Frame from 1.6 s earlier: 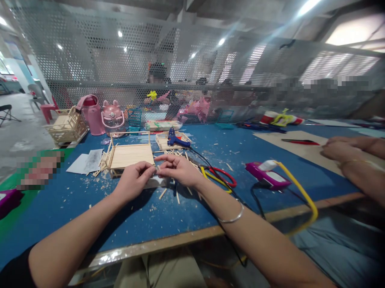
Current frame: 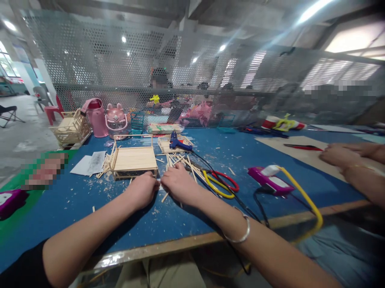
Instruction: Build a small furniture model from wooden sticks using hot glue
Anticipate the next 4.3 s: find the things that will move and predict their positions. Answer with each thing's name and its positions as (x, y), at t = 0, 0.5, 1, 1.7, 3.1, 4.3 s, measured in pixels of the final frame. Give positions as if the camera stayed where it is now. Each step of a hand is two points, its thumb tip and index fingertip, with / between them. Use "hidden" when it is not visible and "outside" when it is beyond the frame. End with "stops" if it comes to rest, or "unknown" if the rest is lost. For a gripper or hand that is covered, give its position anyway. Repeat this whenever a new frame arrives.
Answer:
left hand: (158, 185)/(156, 193) (157, 186)/(156, 194) (158, 186)/(157, 192) (158, 167)/(157, 169) (155, 167)/(153, 171) (152, 167)/(157, 161)
right hand: (164, 182)/(166, 187) (166, 183)/(168, 187) (166, 178)/(166, 183) (158, 163)/(159, 167) (159, 162)/(153, 163) (156, 165)/(153, 168)

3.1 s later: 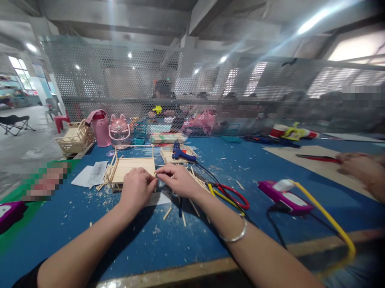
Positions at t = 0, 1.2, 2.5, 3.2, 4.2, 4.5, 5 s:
left hand: (156, 179)/(153, 184) (153, 179)/(157, 173) (157, 200)/(155, 204) stops
right hand: (160, 174)/(154, 175) (156, 177)/(154, 181) (163, 196)/(162, 199) stops

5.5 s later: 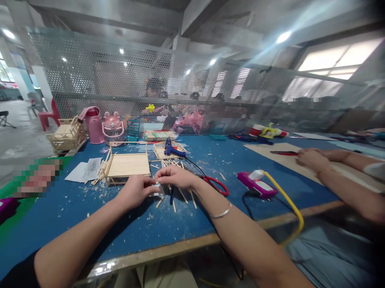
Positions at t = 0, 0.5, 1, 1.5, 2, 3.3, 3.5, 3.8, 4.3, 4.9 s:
short wooden stick piece: (157, 183) (157, 181) (156, 175) (156, 176) (160, 183) hidden hidden hidden hidden (158, 182)
left hand: (158, 189)/(156, 192) (160, 182)/(157, 188) (155, 177)/(158, 176) (157, 177)/(157, 177) (155, 190)/(157, 192) (153, 191)/(151, 197) (153, 191)/(151, 197) (154, 192)/(151, 197) (154, 191)/(152, 196) (164, 184)/(158, 193)
right hand: (156, 182)/(156, 184) (158, 180)/(157, 181) (155, 180)/(157, 175) (154, 181)/(153, 168) (161, 184)/(161, 183) (159, 188)/(159, 190) (159, 188)/(159, 190) (160, 189)/(159, 190) (161, 185)/(160, 188) (159, 183)/(155, 184)

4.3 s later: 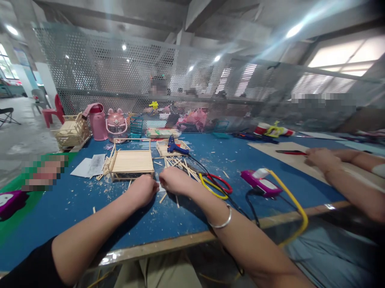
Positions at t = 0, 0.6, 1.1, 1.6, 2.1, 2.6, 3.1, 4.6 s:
blue hot glue gun: (175, 147) (175, 147) (175, 147) (175, 147) (175, 147) (175, 147) (175, 147) (179, 140)
short wooden stick piece: hidden (163, 179) (159, 168) (153, 166) (152, 167) (154, 166) (154, 166) hidden
left hand: (157, 188)/(155, 193) (168, 181)/(163, 190) (163, 168)/(159, 178) (149, 169)/(146, 147) (153, 169)/(145, 148) (152, 171)/(157, 163) (152, 171)/(157, 163) (187, 214)/(185, 214)
right hand: (165, 182)/(164, 185) (164, 180)/(160, 181) (158, 168)/(156, 169) (155, 166)/(151, 168) (154, 167)/(151, 169) (155, 167)/(151, 170) (155, 168)/(150, 170) (177, 144)/(178, 144)

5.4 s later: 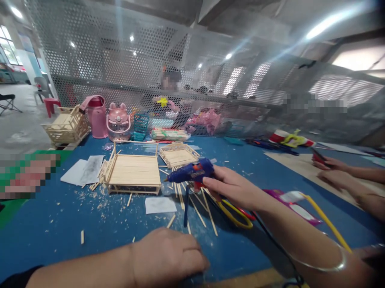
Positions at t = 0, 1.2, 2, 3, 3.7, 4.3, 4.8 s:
blue hot glue gun: (194, 172) (191, 172) (186, 147) (193, 160) stops
short wooden stick piece: hidden hidden hidden (167, 175) (158, 180) stops
left hand: (199, 269)/(205, 266) (196, 269)/(203, 266) (198, 267)/(206, 265) (167, 177)/(159, 177) (151, 183)/(154, 185) stops
right hand: (201, 178)/(199, 183) (196, 178)/(193, 181) (194, 155)/(187, 144) (171, 174)/(168, 175) (162, 177)/(159, 178) (161, 178)/(158, 179) (160, 178)/(159, 182)

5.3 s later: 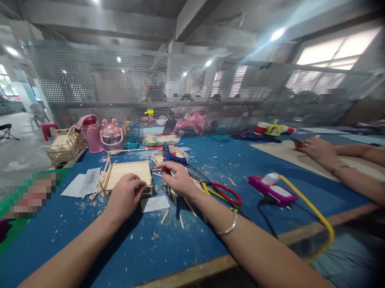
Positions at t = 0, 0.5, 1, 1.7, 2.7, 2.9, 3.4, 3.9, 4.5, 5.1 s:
thin wooden stick: hidden hidden hidden hidden hidden hidden (166, 179) (165, 176) (172, 165) (157, 159)
right hand: (163, 175)/(153, 171) (151, 179)/(149, 181) (150, 179)/(149, 181) (156, 175)/(150, 171) (154, 178)/(148, 179) (162, 169)/(154, 165) (167, 189)/(174, 193) (163, 181)/(161, 174) (164, 165)/(161, 169) (164, 166)/(158, 166)

